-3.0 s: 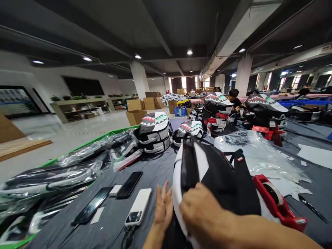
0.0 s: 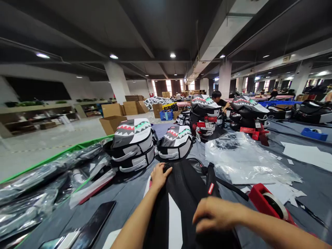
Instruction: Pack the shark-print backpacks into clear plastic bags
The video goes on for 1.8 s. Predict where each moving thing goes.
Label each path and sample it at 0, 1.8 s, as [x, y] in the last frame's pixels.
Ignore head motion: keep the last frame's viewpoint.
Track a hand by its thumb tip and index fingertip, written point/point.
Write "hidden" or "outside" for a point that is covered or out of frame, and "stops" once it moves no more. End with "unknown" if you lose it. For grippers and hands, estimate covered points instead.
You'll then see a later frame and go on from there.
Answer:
black and white shark-print backpack: [187, 204] [183, 212]
left hand: [172, 165]/[167, 167] [205, 212]/[199, 227]
right hand: [195, 223]/[195, 221] [183, 167]/[183, 160]

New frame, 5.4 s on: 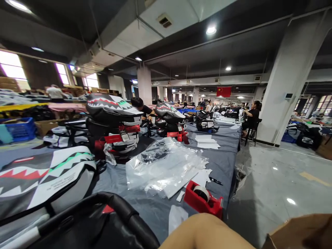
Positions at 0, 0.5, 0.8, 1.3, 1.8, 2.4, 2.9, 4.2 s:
clear plastic bag: hidden hidden hidden hidden hidden [170, 155] [164, 154] [159, 155]

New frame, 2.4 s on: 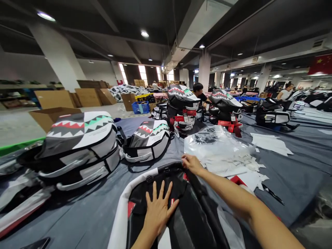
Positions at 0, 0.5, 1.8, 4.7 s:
black and white shark-print backpack: [171, 211] [165, 204] stops
clear plastic bag: [218, 144] [213, 141] [210, 141] [186, 235]
left hand: [176, 200]/[171, 183] [172, 199]/[169, 183] [173, 191]/[172, 181] outside
right hand: [182, 161]/[179, 160] [190, 155]/[193, 152] [188, 93]/[192, 99] outside

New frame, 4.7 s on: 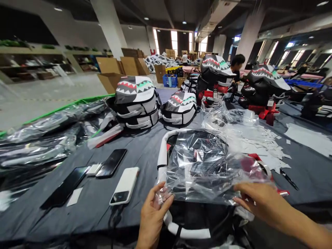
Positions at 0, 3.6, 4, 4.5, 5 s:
clear plastic bag: [207, 169] [195, 163] [190, 164] stops
left hand: [173, 193]/[164, 182] [171, 188]/[166, 189] [182, 194]/[186, 199] [222, 193]/[217, 192] [225, 197]/[221, 200]
right hand: [234, 196]/[230, 194] [227, 185]/[226, 188] [237, 180]/[238, 189] [234, 192]/[228, 190] [231, 203]/[224, 204]

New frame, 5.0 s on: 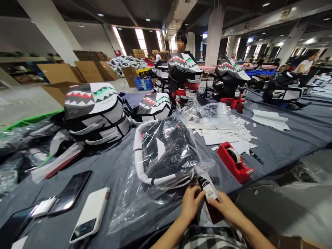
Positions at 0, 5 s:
left hand: [204, 190]/[202, 193] [148, 221]/[143, 213]
right hand: [208, 194]/[204, 196] [231, 197]/[236, 185]

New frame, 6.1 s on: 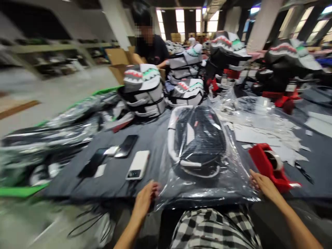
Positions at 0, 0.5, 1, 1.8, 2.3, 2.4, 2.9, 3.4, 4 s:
clear plastic bag: [201, 158] [200, 153] [199, 153] [196, 148] stops
left hand: [153, 184]/[154, 189] [154, 177]/[155, 185] [151, 194]/[160, 189] [193, 170]/[190, 163] [197, 170]/[193, 168] [197, 171]/[194, 170] [200, 164]/[196, 167] [198, 163]/[195, 167] [198, 161]/[195, 166]
right hand: [250, 171]/[251, 182] [245, 168]/[247, 176] [257, 188]/[251, 185] [246, 156]/[244, 160] [248, 156]/[245, 161] [248, 156]/[245, 161] [244, 154]/[242, 159] [287, 175]/[284, 178] [297, 180]/[296, 186]

